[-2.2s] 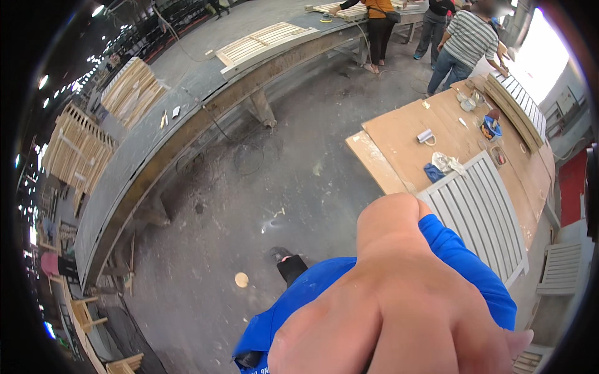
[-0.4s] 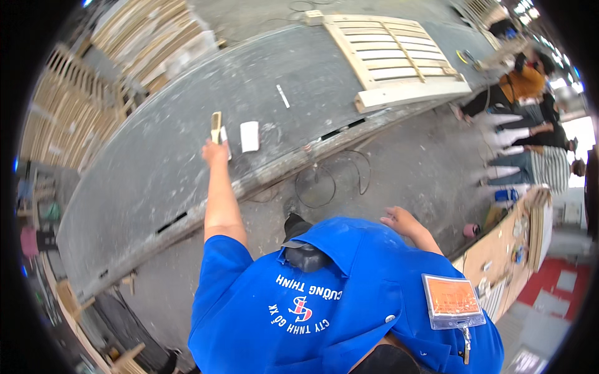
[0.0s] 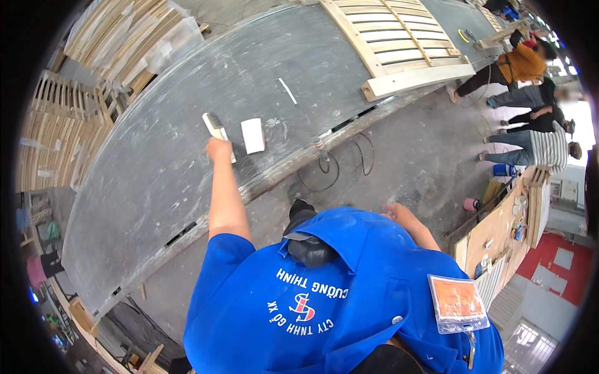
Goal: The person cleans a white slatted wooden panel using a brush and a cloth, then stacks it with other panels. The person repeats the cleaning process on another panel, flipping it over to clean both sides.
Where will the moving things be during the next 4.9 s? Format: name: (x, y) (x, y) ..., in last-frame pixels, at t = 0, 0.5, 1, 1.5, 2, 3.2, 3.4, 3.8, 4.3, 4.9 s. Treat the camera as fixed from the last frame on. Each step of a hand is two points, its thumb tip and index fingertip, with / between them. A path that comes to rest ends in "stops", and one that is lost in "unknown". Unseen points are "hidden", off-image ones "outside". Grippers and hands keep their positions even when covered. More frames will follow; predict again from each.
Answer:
wooden-handled wire brush: (214, 133) (228, 129) (245, 128) (266, 124) (360, 88) (417, 84) (432, 87) (444, 83) (458, 67) (456, 65)
white sandpaper sheet: (253, 136) (253, 135) (263, 141) (303, 133) (403, 100) (448, 79) (456, 78) (466, 75) (482, 65) (480, 63)
narrow folded sandpaper strip: (227, 145) (242, 137) (255, 141) (289, 134) (390, 98) (442, 83) (452, 83) (461, 81) (476, 68) (474, 66)
air blow gun with orange trigger: (307, 126) (307, 126) (304, 122) (384, 102) (503, 156) (465, 39) (447, 32) (447, 36) stops
left hand: (225, 142)/(218, 142) (241, 134)/(238, 134) (253, 141)/(245, 140) (279, 132)/(275, 128) (367, 95)/(366, 93) (423, 87)/(415, 85) (438, 90)/(429, 89) (449, 85)/(442, 85) (463, 70)/(460, 71) (461, 68)/(458, 69)
right hand: (382, 216)/(384, 207) (347, 179)/(347, 170) (307, 154)/(306, 147) (379, 135)/(383, 129) (493, 170)/(493, 167) (468, 53)/(470, 48) (457, 57)/(462, 52) (457, 61)/(460, 56) (467, 69)/(461, 68) (470, 64)/(464, 64)

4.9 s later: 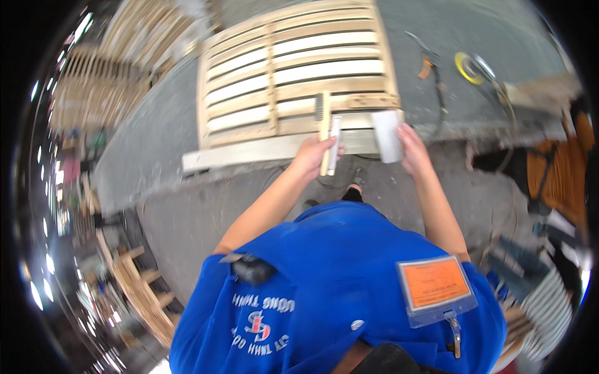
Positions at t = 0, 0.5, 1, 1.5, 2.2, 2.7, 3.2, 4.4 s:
wooden-handled wire brush: (325, 132) (244, 186) (212, 217) (194, 220) (186, 193) (181, 186) (198, 182) (203, 157)
white sandpaper sheet: (387, 136) (328, 143) (245, 156) (213, 158) (197, 188) (197, 194) (208, 207) (210, 214)
narrow folded sandpaper strip: (334, 145) (255, 191) (222, 222) (201, 225) (193, 195) (193, 197) (202, 213) (204, 213)
left hand: (333, 138)/(337, 138) (251, 186)/(253, 184) (219, 219)/(221, 219) (200, 221)/(202, 221) (190, 193)/(193, 191) (191, 195)/(194, 193) (200, 210)/(202, 210) (202, 212)/(204, 212)
right hand: (396, 130)/(389, 125) (335, 151)/(319, 144) (250, 162)/(240, 156) (217, 166)/(206, 162) (181, 182)/(175, 175) (171, 177)/(176, 181) (191, 165)/(192, 175) (212, 160)/(200, 158)

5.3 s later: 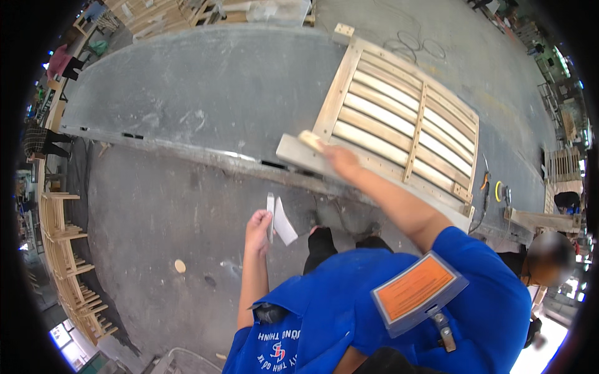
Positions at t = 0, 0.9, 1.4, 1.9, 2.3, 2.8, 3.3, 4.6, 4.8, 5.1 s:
wooden-handled wire brush: (318, 145) (466, 231) (469, 242) (480, 199) (479, 207) (487, 212) (502, 210) stops
white sandpaper sheet: (285, 223) (325, 193) (421, 202) (422, 217) (415, 218) (431, 216) (463, 217) (476, 195) (477, 192) (469, 185)
narrow folded sandpaper strip: (271, 217) (319, 180) (422, 188) (421, 205) (411, 209) (430, 205) (461, 206) (350, 124) (306, 103) (292, 116)
white slatted wooden panel: (401, 126) (401, 126) (401, 126) (401, 126) (401, 126) (401, 126) (401, 126) (401, 126) (394, 140) (388, 141)
left hand: (269, 214)/(271, 214) (318, 174)/(320, 176) (423, 183)/(423, 185) (423, 200)/(423, 202) (412, 203)/(412, 205) (432, 199)/(431, 200) (465, 203)/(462, 204) (354, 124)/(354, 126) (310, 104)/(310, 108) (296, 113)/(296, 117)
right hand: (327, 155)/(318, 142) (459, 238)/(461, 232) (464, 246)/(468, 239) (474, 204)/(476, 201) (474, 217)/(477, 207) (481, 214)/(485, 210) (479, 204)/(472, 195) (480, 188)/(472, 187) (482, 187)/(475, 187) (475, 181)/(470, 182)

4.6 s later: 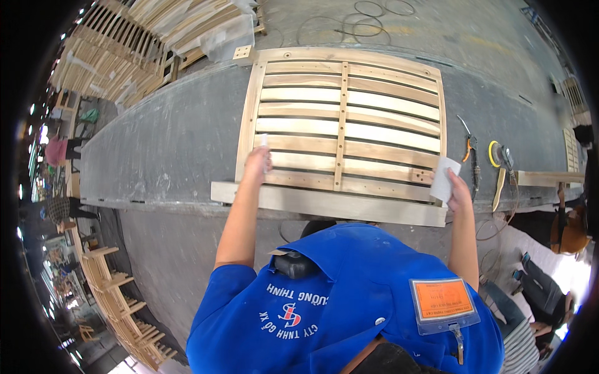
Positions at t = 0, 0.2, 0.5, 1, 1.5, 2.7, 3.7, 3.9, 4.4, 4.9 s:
white sandpaper sheet: (445, 179) (453, 170) (450, 159) (450, 221) (452, 212) hidden outside outside hidden (524, 68)
narrow folded sandpaper strip: (264, 150) (234, 138) (230, 152) (207, 205) (213, 210) (86, 102) (100, 36) (99, 33) (93, 43) (62, 101)
white slatted wooden panel: (343, 131) (342, 135) (342, 135) (342, 138) (345, 133) (341, 28) (356, 22) (334, 23) (344, 21) (336, 17)
left hand: (267, 148)/(270, 149) (238, 138)/(240, 140) (231, 149)/(235, 151) (203, 199)/(209, 198) (210, 205)/(214, 203) (77, 95)/(84, 89) (103, 33)/(107, 34) (100, 32)/(106, 33) (95, 42)/(100, 42) (68, 91)/(68, 99)
right hand: (448, 169)/(439, 168) (458, 162)/(451, 163) (455, 152)/(451, 154) (458, 218)/(452, 217) (458, 211)/(452, 211) unknown

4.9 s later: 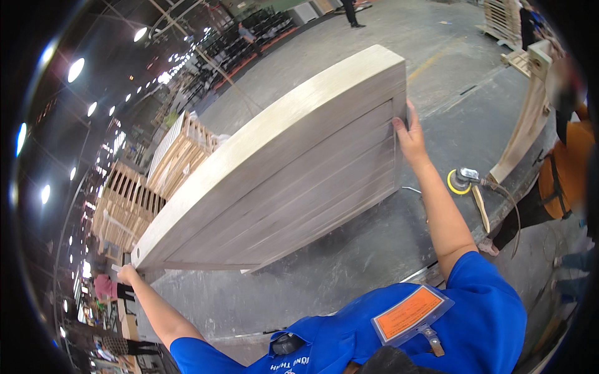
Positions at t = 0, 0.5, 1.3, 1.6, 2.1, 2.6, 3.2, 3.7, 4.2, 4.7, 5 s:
white sandpaper sheet: (409, 114) (401, 94) (413, 99) (409, 108) (407, 102) (415, 109) (415, 111) (410, 109) (404, 106) stops
narrow folded sandpaper strip: (119, 270) (200, 268) (212, 260) (210, 260) (208, 259) (206, 268) (242, 269) (230, 261) (223, 260) (231, 253) (235, 251)
white slatted wooden panel: (285, 178) (293, 179) (297, 191) (300, 195) (303, 196) (298, 203) (321, 186) (314, 183) (305, 186) (303, 190) (301, 194)
left hand: (122, 265)/(124, 270) (197, 265)/(197, 262) (204, 258)/(204, 253) (203, 258)/(203, 252) (202, 255)/(202, 249) (200, 262)/(201, 257) (243, 269)/(246, 268) (234, 264)/(229, 261) (228, 266)/(221, 256) (233, 263)/(231, 254) (236, 263)/(234, 252)
right hand: (396, 117)/(402, 98) (387, 98)/(397, 85) (401, 99)/(408, 93) (401, 100)/(408, 94) (395, 97)/(403, 94) (404, 106)/(409, 101) (403, 109)/(410, 101) (400, 110)/(404, 103) (394, 108)/(397, 101) stops

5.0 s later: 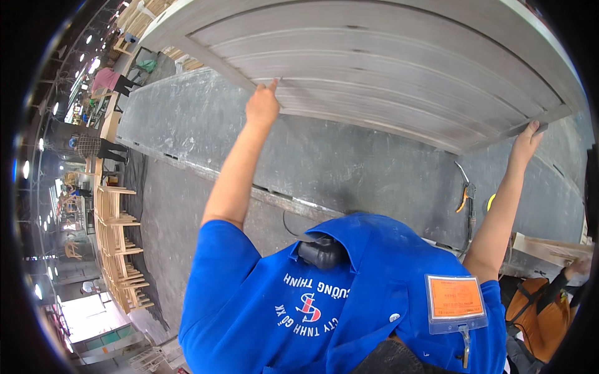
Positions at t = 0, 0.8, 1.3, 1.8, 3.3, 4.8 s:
white sandpaper sheet: (540, 127) (535, 118) (534, 119) (534, 121) (531, 121) (525, 125)
narrow folded sandpaper strip: (276, 82) (293, 82) (332, 85) (240, 76) (245, 66) (261, 65)
white slatted wooden panel: (374, 75) (373, 74) (372, 66) (373, 63) (368, 60) (376, 63)
left hand: (268, 95)/(273, 83) (296, 95)/(303, 78) (327, 97)/(333, 80) (240, 91)/(239, 77) (244, 76)/(247, 70) (256, 77)/(263, 62)
right hand: (536, 120)/(538, 116) (531, 111)/(534, 108) (529, 112)/(533, 112) (530, 113)/(534, 110) (528, 113)/(533, 108) (522, 112)/(524, 108)

